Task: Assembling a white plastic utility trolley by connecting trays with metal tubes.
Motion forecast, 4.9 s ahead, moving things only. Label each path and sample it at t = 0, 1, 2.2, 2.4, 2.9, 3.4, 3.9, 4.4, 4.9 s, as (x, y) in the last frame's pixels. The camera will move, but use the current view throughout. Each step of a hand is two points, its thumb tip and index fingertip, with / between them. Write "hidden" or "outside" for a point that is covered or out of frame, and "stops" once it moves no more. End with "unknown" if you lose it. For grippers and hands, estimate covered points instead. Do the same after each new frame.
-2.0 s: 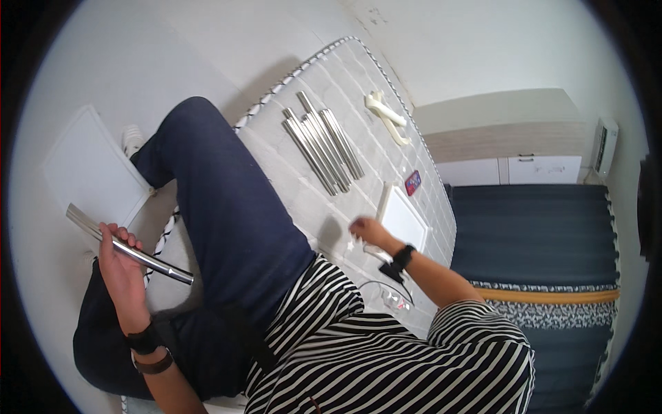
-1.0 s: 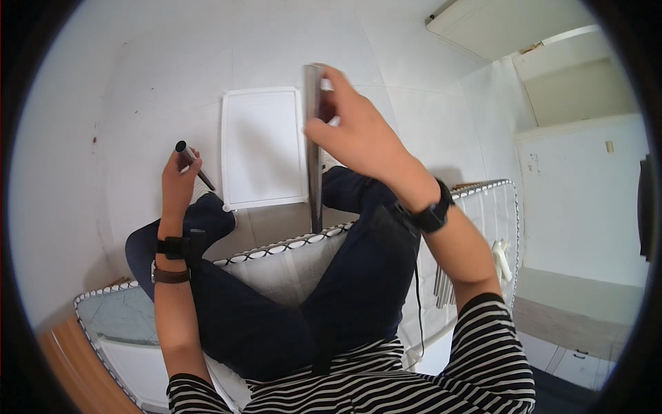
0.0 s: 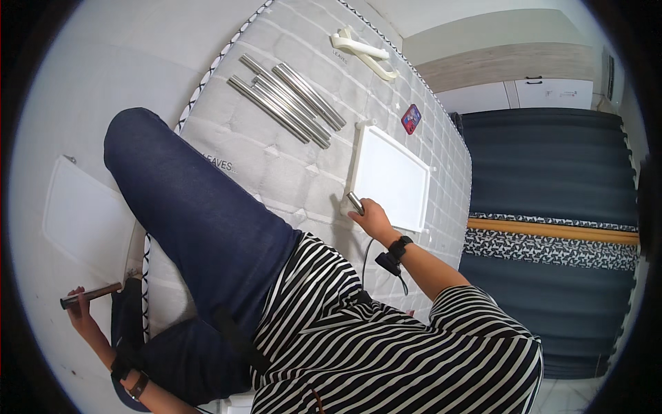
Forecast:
shiny metal tube: (92, 295) (78, 302) (76, 292) (71, 292) (77, 287) (84, 294) (89, 287) stops
shiny metal tube: (358, 205) hidden (69, 179) (79, 182) (100, 164) (111, 165) (113, 169) (107, 173) (107, 166)
left hand: (78, 295)/(74, 288) (65, 295)/(60, 288) (74, 300)/(69, 300) (71, 299)/(66, 300) (76, 293)/(70, 292) (83, 302)/(76, 302) (84, 299)/(76, 299) (77, 295)/(70, 293) (75, 297)/(70, 296)

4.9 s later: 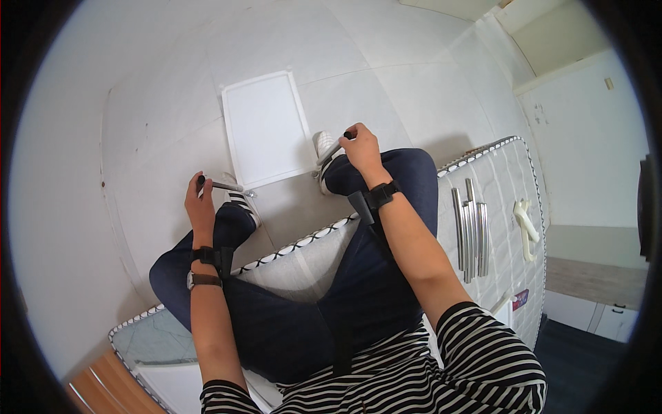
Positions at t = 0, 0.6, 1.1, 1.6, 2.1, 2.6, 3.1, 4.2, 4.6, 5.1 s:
shiny metal tube: (223, 186) (226, 185) (227, 186) (230, 183) (225, 183) (233, 182) (229, 181) (228, 184) (196, 183) (196, 183)
shiny metal tube: (334, 150) (335, 150) (328, 155) (326, 156) (326, 154) (322, 156) (324, 155) (325, 156) (324, 158) (315, 179)
left hand: (208, 180)/(202, 173) (214, 179)/(207, 174) (214, 179)/(209, 173) (219, 178)/(215, 175) (211, 176)/(210, 175) (224, 175)/(220, 175) (217, 176)/(215, 176) (214, 177)/(214, 177) (217, 199)/(220, 206) (219, 197)/(206, 190)
right hand: (343, 138)/(350, 132) (346, 138)/(353, 135) (338, 142)/(345, 137) (333, 146)/(341, 139) (332, 144)/(339, 138) (323, 147)/(331, 140) (329, 145)/(336, 140) (328, 146)/(334, 140) (324, 148)/(332, 142) (310, 179)/(319, 169)

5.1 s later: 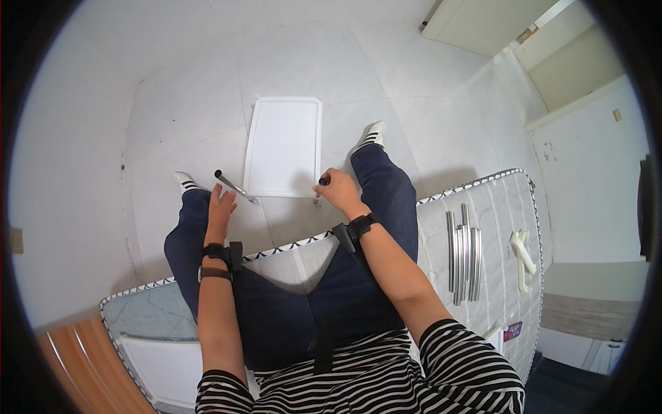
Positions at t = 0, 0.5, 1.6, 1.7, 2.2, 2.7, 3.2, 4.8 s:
white plastic tray with casters: (283, 147) (279, 150) (284, 146) (284, 146) (280, 147) (280, 148) (268, 157) (273, 169)
shiny metal tube: (321, 188) (287, 199) (298, 205) (298, 204) (293, 203) (291, 204) (247, 210) (226, 223)
left hand: (233, 192)/(222, 185) (278, 219)/(276, 202) (301, 205)/(295, 199) (300, 204)/(294, 198) (299, 202)/(290, 195) (297, 217)/(283, 207) (260, 209)/(246, 208) (220, 212)/(221, 215)
right hand: (316, 188)/(325, 180) (284, 203)/(291, 193) (306, 179)/(305, 177) (307, 178)/(305, 176) (302, 176)/(298, 174) (301, 178)/(300, 175) (292, 179)/(293, 175) (441, 206)/(441, 201)

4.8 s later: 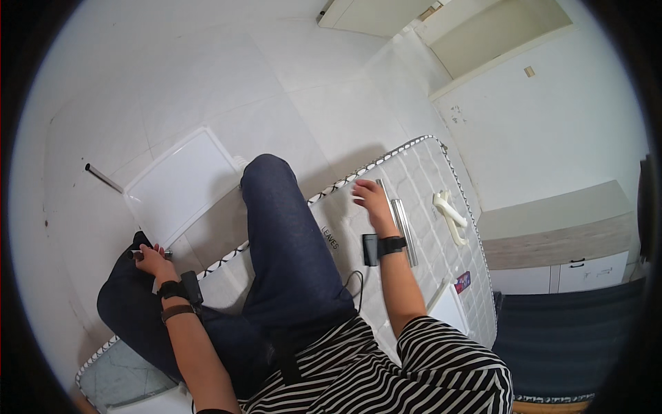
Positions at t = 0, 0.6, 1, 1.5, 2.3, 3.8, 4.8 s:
shiny metal tube: hidden (381, 191) (318, 99) (232, 108) (231, 107) (220, 110) (219, 110)
left hand: (143, 244)/(144, 247) (154, 245)/(157, 246) (154, 248)/(150, 240) (128, 291)/(116, 284) (107, 293)/(108, 294) (108, 292)/(108, 293) (109, 287)/(108, 288)
right hand: (357, 186)/(356, 181) (388, 178)/(396, 171) (345, 79)/(357, 57) (241, 93)/(246, 88) (238, 90)/(246, 87) (223, 96)/(230, 91) (236, 93)/(247, 84)

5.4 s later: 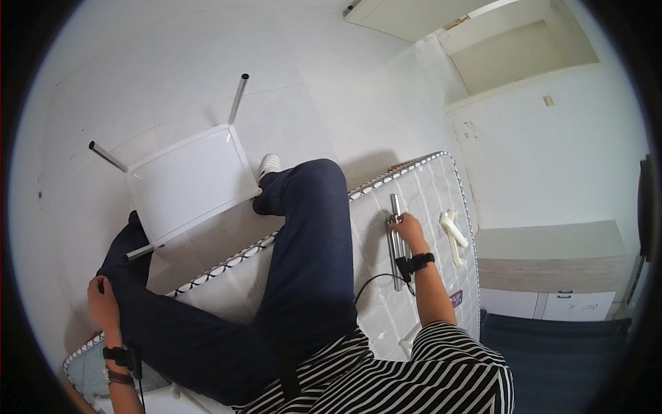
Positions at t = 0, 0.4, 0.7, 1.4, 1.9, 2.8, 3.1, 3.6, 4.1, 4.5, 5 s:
shiny metal tube: hidden (395, 247) (403, 225) (271, 145) (274, 162) (276, 163) (275, 160) (274, 163) (271, 166) stops
right hand: (392, 224)/(399, 220) (387, 233)/(395, 225) (411, 198)/(417, 192) (283, 134)/(290, 123) (284, 148)/(290, 139) (288, 146)/(294, 138) (288, 144)/(294, 138) (286, 147)/(292, 141) (280, 153)/(284, 147) (277, 158)/(283, 155) (277, 160)/(282, 156)

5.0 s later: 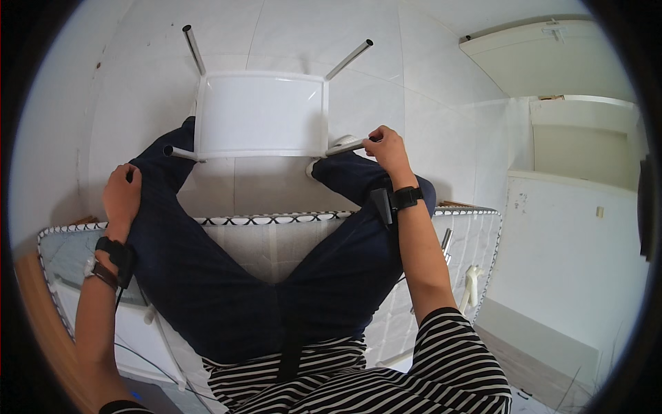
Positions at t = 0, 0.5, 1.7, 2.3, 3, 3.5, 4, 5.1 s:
white plastic tray with corner pegs: (124, 337) (124, 337) (124, 337) (124, 337) (119, 325) (105, 326) (68, 268) (121, 211)
left hand: (134, 170)/(131, 170) (133, 169)/(130, 170) (139, 169)/(135, 169) (113, 287)/(110, 282) (141, 358)/(151, 361) (128, 356)/(137, 350) (93, 319)/(85, 298) (120, 272)/(136, 256)
right hand: (366, 141)/(371, 139) (362, 146)/(372, 132) (353, 142)/(356, 137) (357, 137)/(363, 127) (364, 132)/(363, 128) (363, 128)/(365, 127) (348, 142)/(352, 131) (362, 141)/(362, 133)

